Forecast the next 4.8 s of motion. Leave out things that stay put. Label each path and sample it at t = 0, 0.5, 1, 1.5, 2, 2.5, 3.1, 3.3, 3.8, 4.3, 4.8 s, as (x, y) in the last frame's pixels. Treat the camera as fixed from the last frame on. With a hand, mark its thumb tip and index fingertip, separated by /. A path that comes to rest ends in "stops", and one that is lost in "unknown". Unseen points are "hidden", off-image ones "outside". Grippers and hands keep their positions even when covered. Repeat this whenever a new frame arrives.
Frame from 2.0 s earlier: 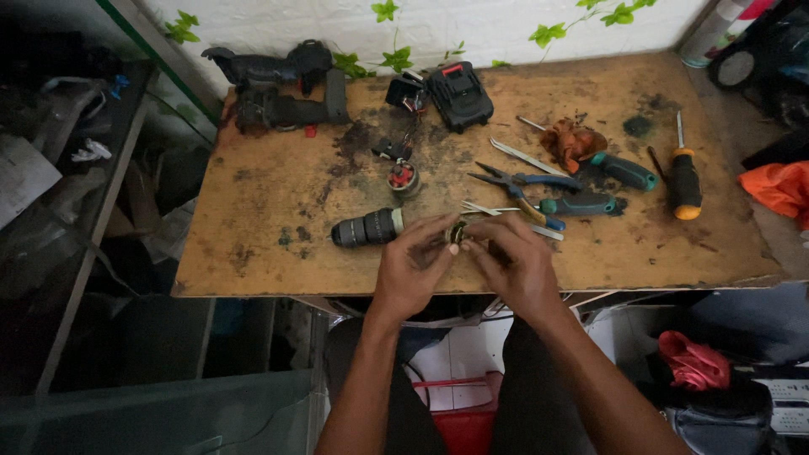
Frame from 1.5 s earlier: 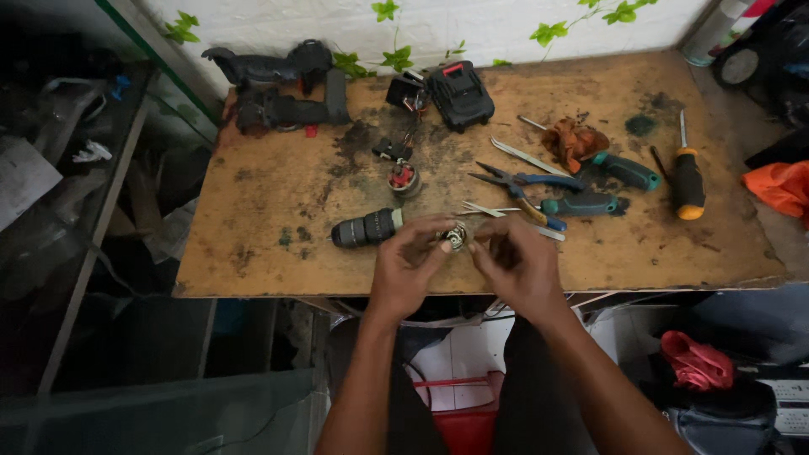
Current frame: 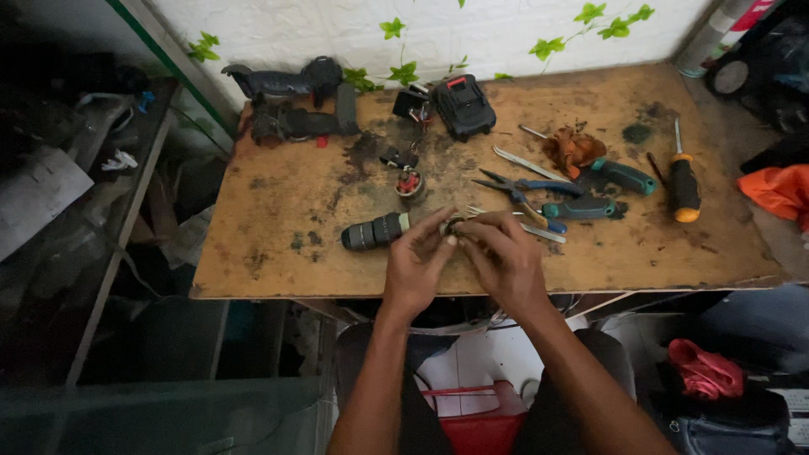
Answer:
right hand: (463, 239)/(458, 227) (473, 231)/(465, 220) (473, 230)/(467, 224) (477, 231)/(472, 224) (479, 230)/(473, 224) (479, 231)/(472, 223) (478, 233)/(472, 226) (477, 233)/(471, 224) (474, 238)/(472, 223) (475, 236)/(477, 227) (474, 234)/(470, 224)

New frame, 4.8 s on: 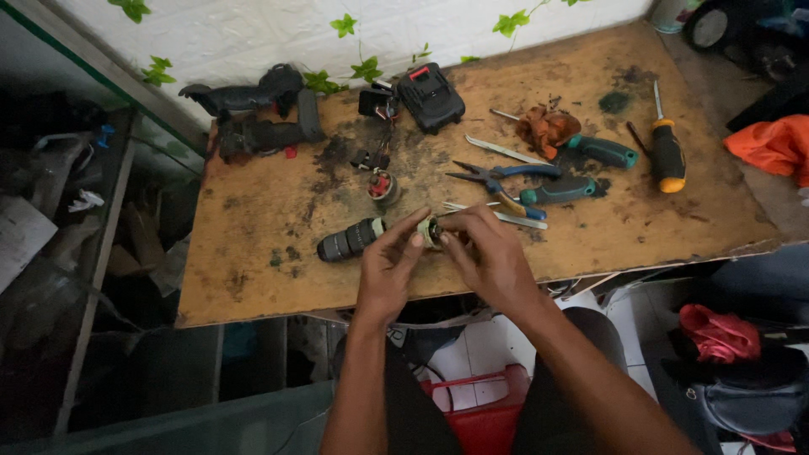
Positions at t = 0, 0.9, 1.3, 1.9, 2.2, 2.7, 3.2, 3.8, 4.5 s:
small pale green gearbox housing: (430, 231) (428, 230) (429, 230) (432, 232) (433, 235) (432, 232) (432, 231) (477, 222) (446, 217)
left hand: (421, 234)/(424, 208) (417, 229)/(426, 202) (417, 229)/(427, 202) (429, 238)/(429, 208) (440, 249)/(432, 212) (432, 237)/(434, 210) (437, 242)/(430, 217) (485, 248)/(474, 199) (452, 239)/(433, 190)
right hand: (444, 234)/(437, 225) (438, 240)/(446, 237) (438, 238)/(445, 233) (442, 239)/(454, 243) (446, 237)/(455, 243) (443, 238)/(453, 245) (442, 237)/(452, 240) (491, 199)/(480, 209) (468, 215)/(452, 208)

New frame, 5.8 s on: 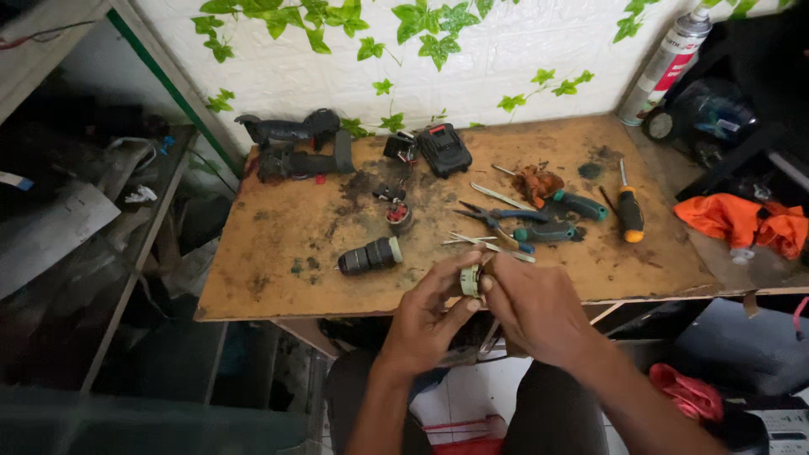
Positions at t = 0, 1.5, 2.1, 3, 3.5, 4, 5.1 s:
small pale green gearbox housing: (471, 281) (466, 291) (473, 299) (480, 290) (489, 294) (486, 293) (479, 297)
left hand: (476, 299)/(477, 256) (459, 305)/(463, 270) (470, 313)/(471, 272) (472, 303)/(466, 296) (478, 304)/(474, 290) (477, 301)/(466, 289) (462, 299)/(460, 296)
right hand: (488, 282)/(503, 292) (492, 292)/(477, 281) (493, 297)/(492, 301) (502, 294)/(497, 291) (507, 301)/(517, 306) (503, 303)/(510, 305) (494, 312)/(501, 308)

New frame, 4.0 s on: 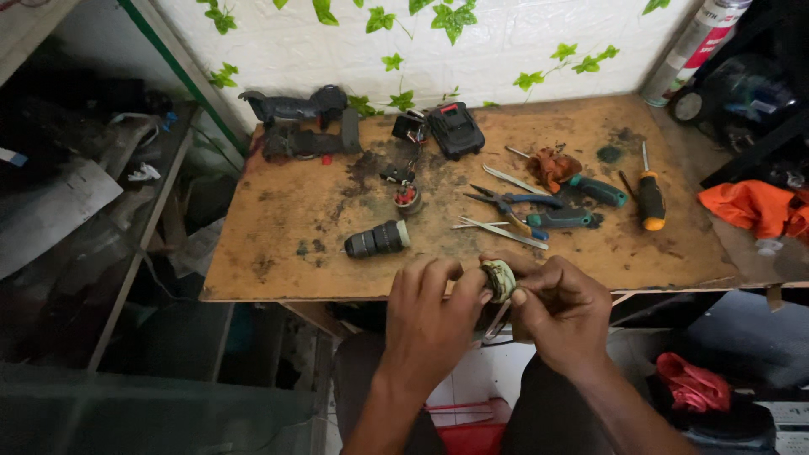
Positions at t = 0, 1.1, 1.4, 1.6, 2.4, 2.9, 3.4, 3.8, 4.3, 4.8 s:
left hand: (489, 289)/(476, 276) (472, 287)/(470, 284) (473, 290)/(475, 287) (475, 289)/(476, 291) (479, 286)/(471, 293) (485, 286)/(468, 288) (474, 283)/(465, 296) (470, 282)/(468, 302) (473, 284)/(469, 297) (477, 290)/(466, 285)
right hand: (516, 291)/(523, 294) (505, 301)/(513, 297) (503, 306)/(514, 287) (504, 303)/(513, 283) (501, 301)/(512, 280) (507, 295)/(502, 268) (497, 301)/(497, 275) (496, 301)/(494, 276) (501, 293)/(495, 269) (503, 292)/(497, 266)

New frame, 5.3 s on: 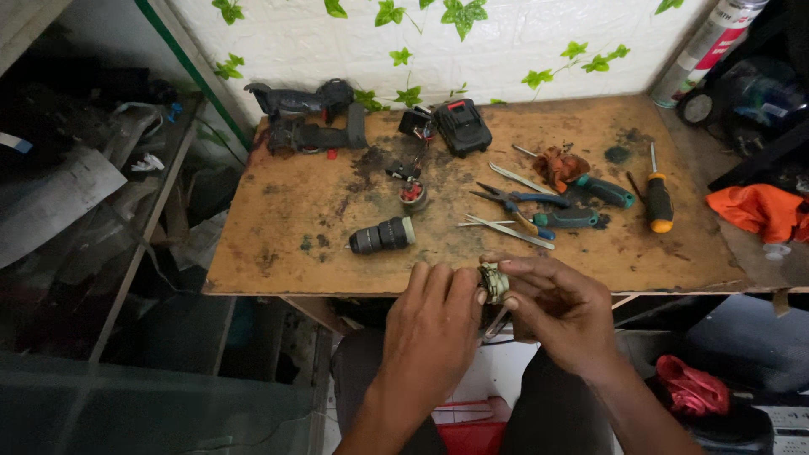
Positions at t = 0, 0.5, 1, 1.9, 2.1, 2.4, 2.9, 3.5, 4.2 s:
small pale green gearbox housing: (493, 282) (495, 284) (494, 284) (460, 247) (461, 246) stops
left hand: (481, 293)/(473, 292) (482, 294)/(476, 287) (480, 295)/(476, 286) (450, 250)/(456, 248) stops
right hand: (507, 301)/(507, 268) (507, 304)/(502, 271) (509, 302)/(502, 269) (466, 249)/(452, 228) (465, 252)/(452, 230) (472, 246)/(459, 225) (460, 252)/(448, 225) (472, 252)/(455, 230) (467, 261)/(459, 231)

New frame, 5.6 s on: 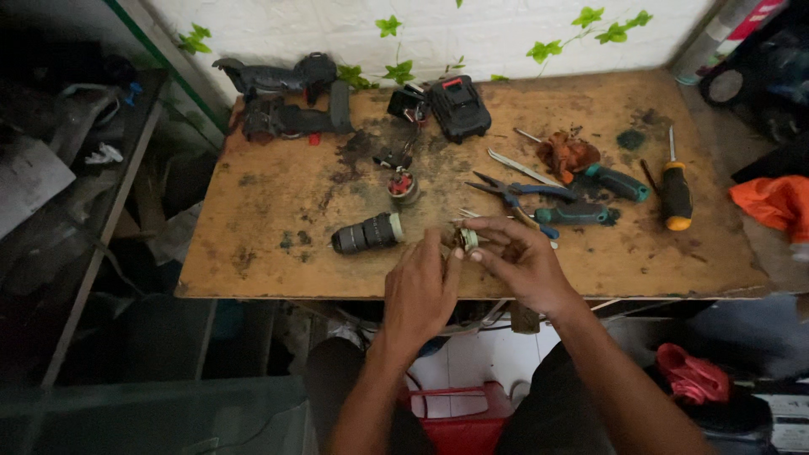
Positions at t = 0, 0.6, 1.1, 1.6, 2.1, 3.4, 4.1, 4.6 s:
small pale green gearbox housing: (466, 239) (468, 240) (467, 242) (471, 237) (471, 235) (469, 236) (470, 236) (478, 225)
left hand: (453, 248)/(443, 234) (455, 241)/(455, 253) (445, 224)/(460, 262) (455, 237)/(453, 229) (472, 249)/(458, 223) (456, 240)/(457, 235) (459, 239)/(458, 234) (418, 253)/(390, 206)
right hand: (474, 254)/(468, 220) (469, 258)/(465, 222) (468, 260)/(464, 225) (471, 252)/(470, 220) (473, 247)/(468, 219) (474, 251)/(469, 219) (469, 245)/(465, 215) (487, 228)/(481, 201)

